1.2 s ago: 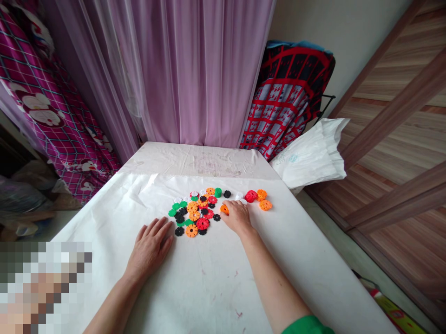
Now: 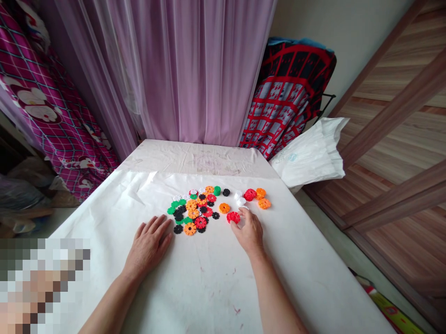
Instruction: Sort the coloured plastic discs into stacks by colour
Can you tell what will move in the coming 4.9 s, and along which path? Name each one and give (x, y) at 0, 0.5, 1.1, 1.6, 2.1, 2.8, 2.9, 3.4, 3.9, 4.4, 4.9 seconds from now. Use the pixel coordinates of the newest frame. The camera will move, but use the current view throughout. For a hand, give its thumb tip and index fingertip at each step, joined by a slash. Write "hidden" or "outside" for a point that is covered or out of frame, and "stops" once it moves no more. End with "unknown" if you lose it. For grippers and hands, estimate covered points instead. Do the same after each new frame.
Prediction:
red plastic disc: (201, 223) (201, 223) (201, 223) (200, 224) (225, 216) (233, 218) stops
right hand: (236, 221)/(239, 210) (229, 220)/(232, 209) (225, 219)/(227, 210) (199, 228)/(200, 217) (223, 219)/(226, 210) (234, 220)/(236, 213) (231, 218)/(232, 212) (198, 223)/(197, 216) (209, 215)/(206, 212) (204, 216)/(207, 206) (209, 213)/(212, 201)

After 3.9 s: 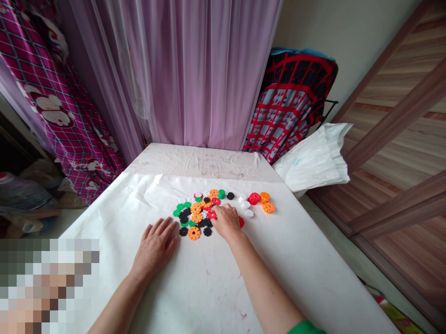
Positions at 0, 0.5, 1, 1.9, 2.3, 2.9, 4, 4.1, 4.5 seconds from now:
red plastic disc: (212, 214) (210, 215) (215, 210) (238, 220) stops
left hand: (174, 236)/(176, 223) (174, 236)/(177, 223) (173, 236)/(177, 223) (173, 235)/(176, 223) (175, 235)/(176, 223) (193, 223)/(186, 209) (194, 221)/(187, 208) (194, 223)/(188, 209) (200, 215)/(198, 201)
right hand: (214, 218)/(211, 215) (209, 218)/(212, 209) (214, 215)/(217, 204) (239, 221)/(241, 209) (228, 237)/(222, 237) (212, 242)/(206, 236) stops

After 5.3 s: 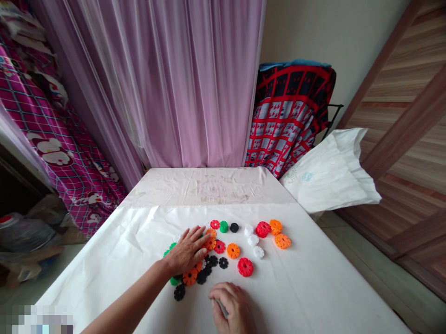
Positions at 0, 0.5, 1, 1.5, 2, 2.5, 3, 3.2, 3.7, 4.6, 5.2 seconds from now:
orange plastic disc: hidden hidden (215, 255) (215, 255) (215, 253) (216, 253) (235, 246) (234, 246) (234, 248) hidden hidden
left hand: (205, 249)/(211, 233) (213, 246)/(216, 230) (199, 312)/(201, 265) (169, 284)/(169, 260) (166, 285)/(170, 266) stops
right hand: (218, 302)/(209, 300) (218, 301)/(210, 301) (217, 303)/(209, 303) (227, 288)/(218, 283) (214, 261)/(215, 251) (216, 257)/(218, 248) (235, 248)/(234, 239) (234, 250)/(232, 239) (232, 253)/(234, 249) (213, 254)/(202, 251) (208, 256)/(203, 246)

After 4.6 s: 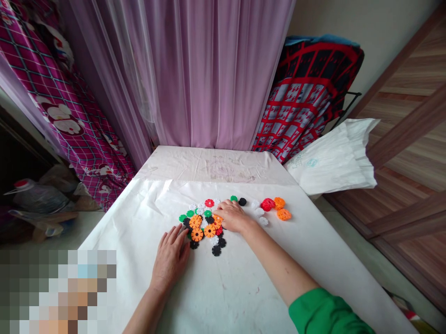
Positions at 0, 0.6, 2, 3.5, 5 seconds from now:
orange plastic disc: (217, 220) (216, 219) hidden (241, 219) (241, 219)
orange plastic disc: (210, 230) (210, 230) (210, 230) (205, 227) (242, 210)
right hand: (224, 221)/(214, 219) (220, 223)/(215, 215) (232, 215)/(227, 214) (203, 231)/(204, 220) (243, 215)/(241, 205)

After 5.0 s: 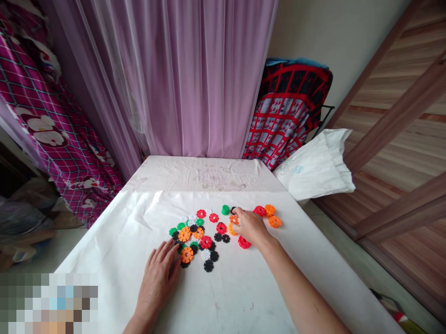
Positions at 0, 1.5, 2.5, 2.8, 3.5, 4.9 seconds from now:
orange plastic disc: (234, 219) (234, 228) hidden hidden hidden hidden
orange plastic disc: (199, 234) (195, 233) (235, 227) (234, 227) (234, 227) hidden
orange plastic disc: (185, 235) (185, 235) (185, 235) (185, 235) (186, 233) (235, 226)
right hand: (235, 224)/(233, 214) (193, 237)/(199, 227) (236, 230)/(236, 217) (222, 225)/(218, 220) (186, 238)/(183, 233) (238, 228)/(235, 216)

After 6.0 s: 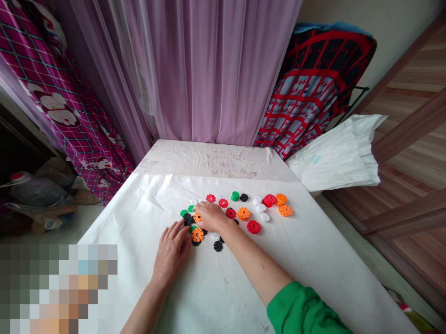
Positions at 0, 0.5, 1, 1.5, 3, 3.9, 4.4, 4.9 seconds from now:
orange plastic disc: (198, 218) (236, 205) (244, 212) (244, 213) hidden hidden hidden hidden
orange plastic disc: (197, 235) (197, 235) (197, 235) (197, 235) (240, 213) (284, 214) (285, 208) (284, 209)
right hand: (198, 222)/(194, 213) (236, 210)/(231, 199) (246, 214)/(240, 203) (203, 238)/(200, 229) (244, 219)/(236, 206) (285, 222)/(281, 211) (289, 224)/(288, 213) (291, 224)/(291, 214)

